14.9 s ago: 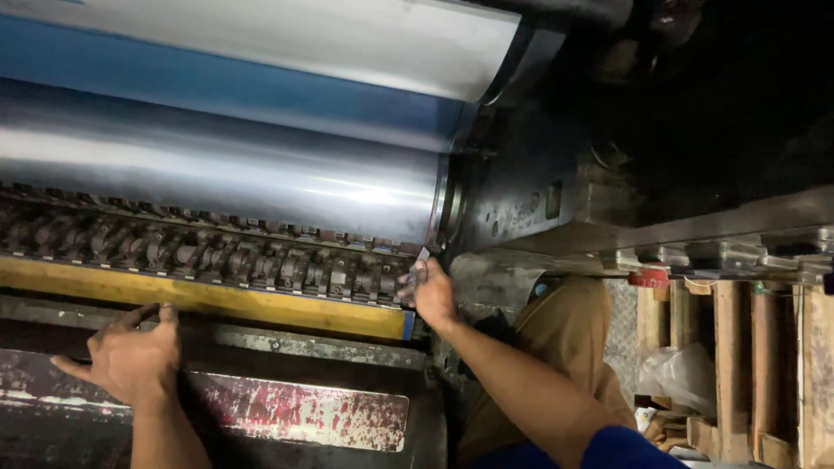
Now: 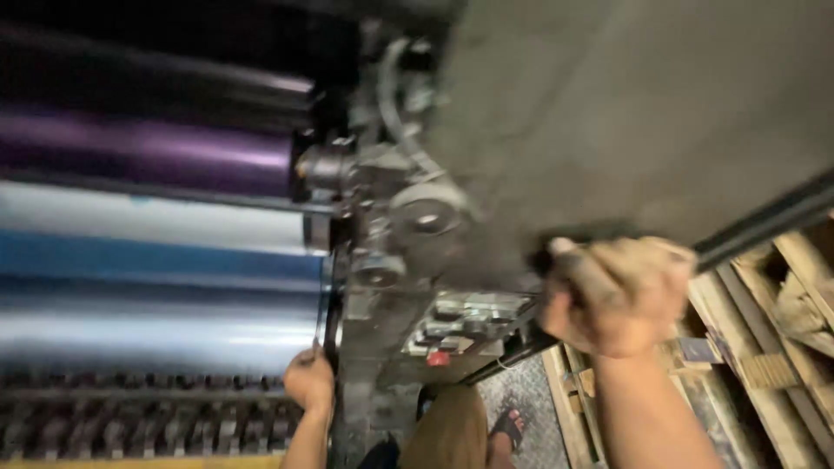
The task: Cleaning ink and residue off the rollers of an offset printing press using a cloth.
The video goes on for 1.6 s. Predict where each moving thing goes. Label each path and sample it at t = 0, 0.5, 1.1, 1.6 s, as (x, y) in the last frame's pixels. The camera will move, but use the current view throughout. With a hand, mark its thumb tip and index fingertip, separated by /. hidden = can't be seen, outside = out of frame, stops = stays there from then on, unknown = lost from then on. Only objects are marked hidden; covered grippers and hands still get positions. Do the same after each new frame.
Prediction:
right hand: (566, 267)/(572, 248) (552, 273)/(556, 249) (549, 270)/(552, 247) unknown

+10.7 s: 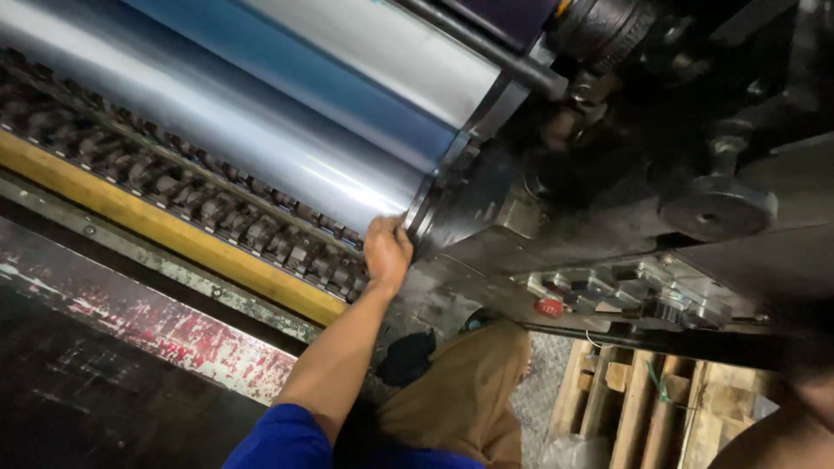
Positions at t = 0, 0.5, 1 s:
small metal scraper blade: (400, 221) (404, 212) (356, 258)
left hand: (401, 228)/(401, 223) (395, 222)/(397, 218) (361, 253)/(354, 250)

